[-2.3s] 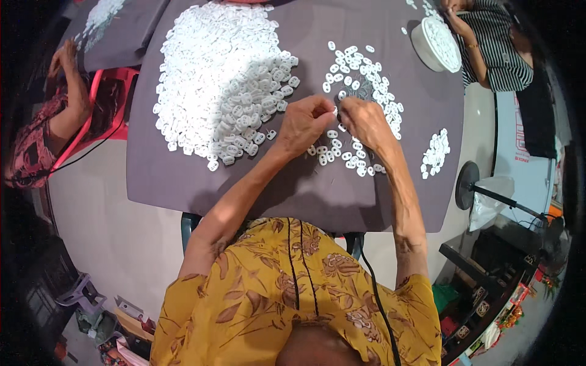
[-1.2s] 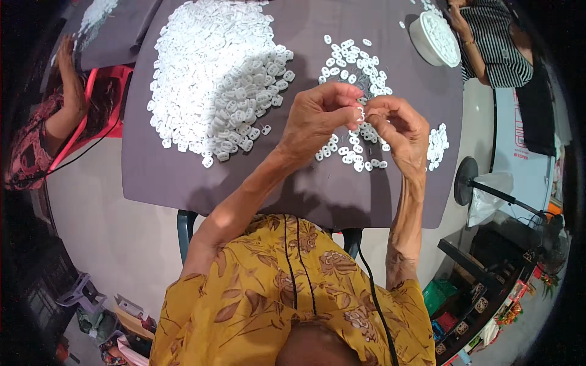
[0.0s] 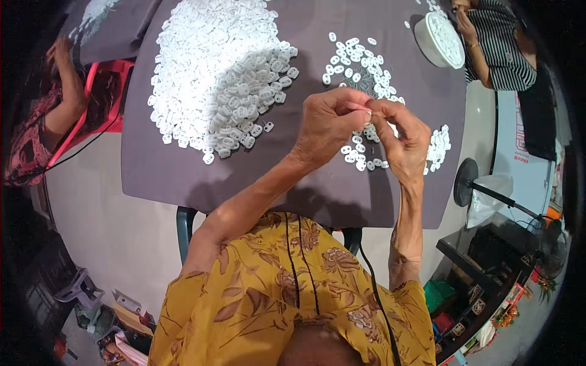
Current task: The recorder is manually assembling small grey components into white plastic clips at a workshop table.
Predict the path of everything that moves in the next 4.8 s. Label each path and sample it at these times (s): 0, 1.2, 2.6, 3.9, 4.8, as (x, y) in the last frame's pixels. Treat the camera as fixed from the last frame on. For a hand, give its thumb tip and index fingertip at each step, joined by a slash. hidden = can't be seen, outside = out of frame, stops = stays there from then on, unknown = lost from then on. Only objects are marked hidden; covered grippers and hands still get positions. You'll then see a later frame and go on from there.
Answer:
white oval plastic clip: (368, 112) (349, 85) (391, 96) (388, 98) (383, 98)
white oval plastic clip: hidden hidden (404, 99) (399, 98) (389, 98)
left hand: (366, 115)/(370, 107) (348, 89)/(350, 87) (387, 97)/(388, 99) (388, 100)/(387, 100) (380, 99)/(383, 103)
right hand: (375, 118)/(373, 108) (364, 117)/(362, 113) (413, 104)/(407, 88) (404, 105)/(404, 89) (390, 107)/(390, 93)

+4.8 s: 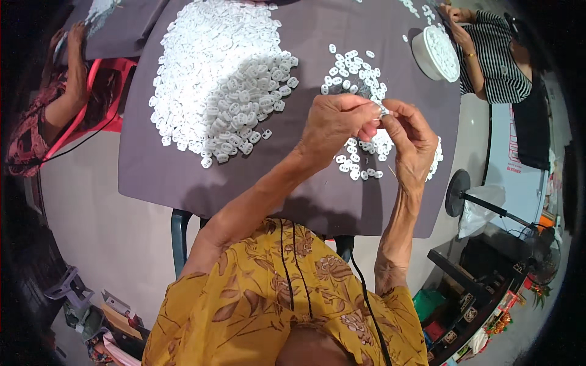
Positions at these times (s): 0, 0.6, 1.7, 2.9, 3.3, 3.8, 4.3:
white oval plastic clip: (379, 110) (375, 112) (375, 116) (367, 120) (364, 117) hidden hidden
white oval plastic clip: (385, 110) (379, 110) (375, 120) (367, 121) (365, 117) hidden hidden
right hand: (385, 119)/(386, 105) (380, 121)/(382, 105) (363, 124)/(377, 110) (358, 124)/(370, 121) (360, 123)/(370, 118) (355, 130)/(351, 120) (357, 133)/(358, 130)

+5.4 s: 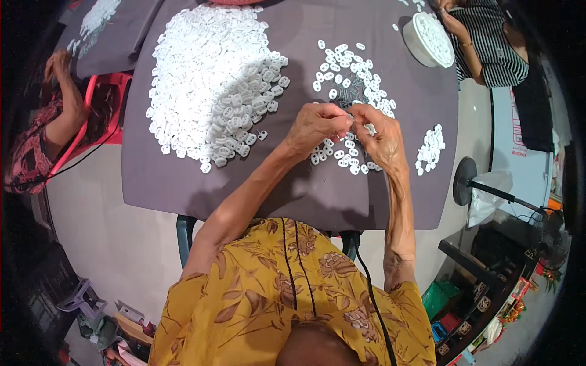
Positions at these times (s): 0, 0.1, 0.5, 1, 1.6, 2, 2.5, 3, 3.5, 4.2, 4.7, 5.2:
white oval plastic clip: hidden hidden hidden hidden hidden hidden hidden (326, 107) (357, 116) (361, 120) (361, 121) (359, 115)
small grey pin: (351, 117) (351, 116) (354, 118) (352, 117) (355, 115) (355, 114) (360, 113) (357, 120) (365, 113) stops
left hand: (347, 119)/(348, 125) (348, 119)/(349, 125) (349, 115)/(350, 118) (346, 116)/(347, 121) (350, 113)/(350, 117) (349, 111)/(350, 112) (337, 105)/(338, 107) (330, 125)/(329, 119) (353, 114)/(358, 106) (357, 121)/(363, 110) (359, 122)/(363, 110) (353, 111)/(356, 105)
right hand: (359, 126)/(354, 113) (359, 125)/(354, 112) (359, 119)/(359, 116) (361, 118)/(358, 117) (359, 119)/(357, 118) (362, 111)/(357, 120) (366, 116)/(361, 118) (363, 125)/(360, 125) (373, 118)/(370, 118) (371, 123)/(370, 123) (369, 122)/(368, 123) (368, 121)/(367, 116)

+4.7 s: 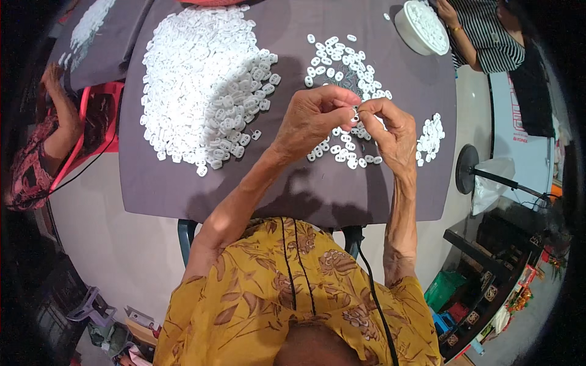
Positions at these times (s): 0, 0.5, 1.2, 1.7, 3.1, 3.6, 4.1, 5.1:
white oval plastic clip: (355, 114) (353, 109) (352, 106) (349, 108) (308, 72) (346, 96) (352, 101) (355, 101)
left hand: (353, 115)/(358, 103) (347, 105)/(350, 98) (347, 103)/(351, 104) (343, 102)/(346, 107) (299, 68)/(301, 66) (338, 93)/(341, 93) (349, 98)/(350, 100) (352, 102)/(353, 101)
right hand: (364, 115)/(363, 117) (364, 115)/(361, 109) (352, 111)/(352, 100) (358, 107)/(355, 101) (317, 106)/(316, 100) (365, 97)/(360, 83) (367, 99)/(363, 81) (366, 97)/(358, 84)

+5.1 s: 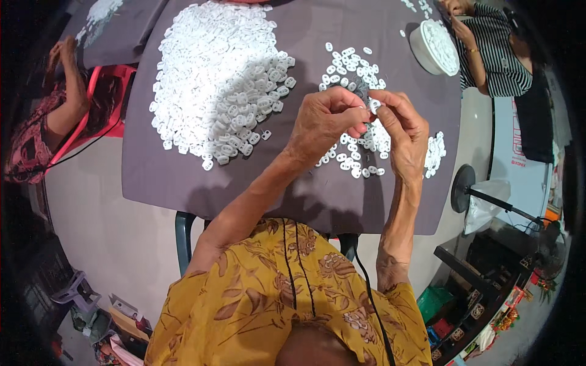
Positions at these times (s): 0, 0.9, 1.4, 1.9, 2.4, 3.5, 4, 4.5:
white oval plastic clip: (368, 113) (367, 113) (363, 108) (363, 115) (364, 117) (355, 140) hidden hidden
white oval plastic clip: (375, 105) (370, 108) (366, 107) (364, 116) (366, 117) (356, 141) hidden hidden
left hand: (366, 113)/(366, 112) (364, 114)/(366, 113) (358, 104)/(362, 110) (362, 105)/(362, 117) (361, 109)/(362, 116) (352, 131)/(354, 140) (281, 79)/(284, 81) (281, 77)/(277, 71)
right hand: (379, 109)/(372, 96) (377, 111)/(371, 102) (364, 116)/(368, 100) (356, 122)/(366, 107) (356, 124)/(367, 111) (351, 142)/(363, 144) (344, 120)/(347, 115) (340, 113)/(343, 112)

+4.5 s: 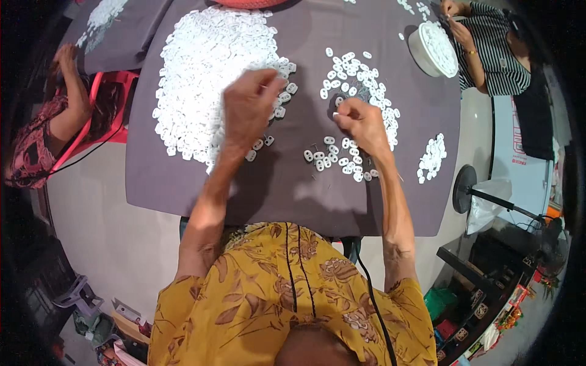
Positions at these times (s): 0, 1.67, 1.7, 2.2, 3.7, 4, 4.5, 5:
white oval plastic clip: (335, 114) (365, 117) (365, 117) (367, 120) (367, 123) (360, 119) (335, 92) (332, 92)
small grey pin: hidden (375, 116) (375, 117) (372, 120) (371, 122) (362, 119) hidden hidden
left hand: (283, 83)/(279, 77) (366, 122)/(367, 120) (366, 122)/(368, 120) (365, 124)/(367, 127) (362, 125)/(365, 129) (358, 122)/(360, 125) (335, 94)/(336, 95) (330, 94)/(331, 95)
right hand: (342, 117)/(345, 117) (377, 123)/(376, 114) (378, 122)/(377, 113) (377, 125)/(378, 113) (374, 126)/(372, 117) (367, 123)/(364, 113) (361, 133)/(358, 128) (354, 112)/(353, 108)

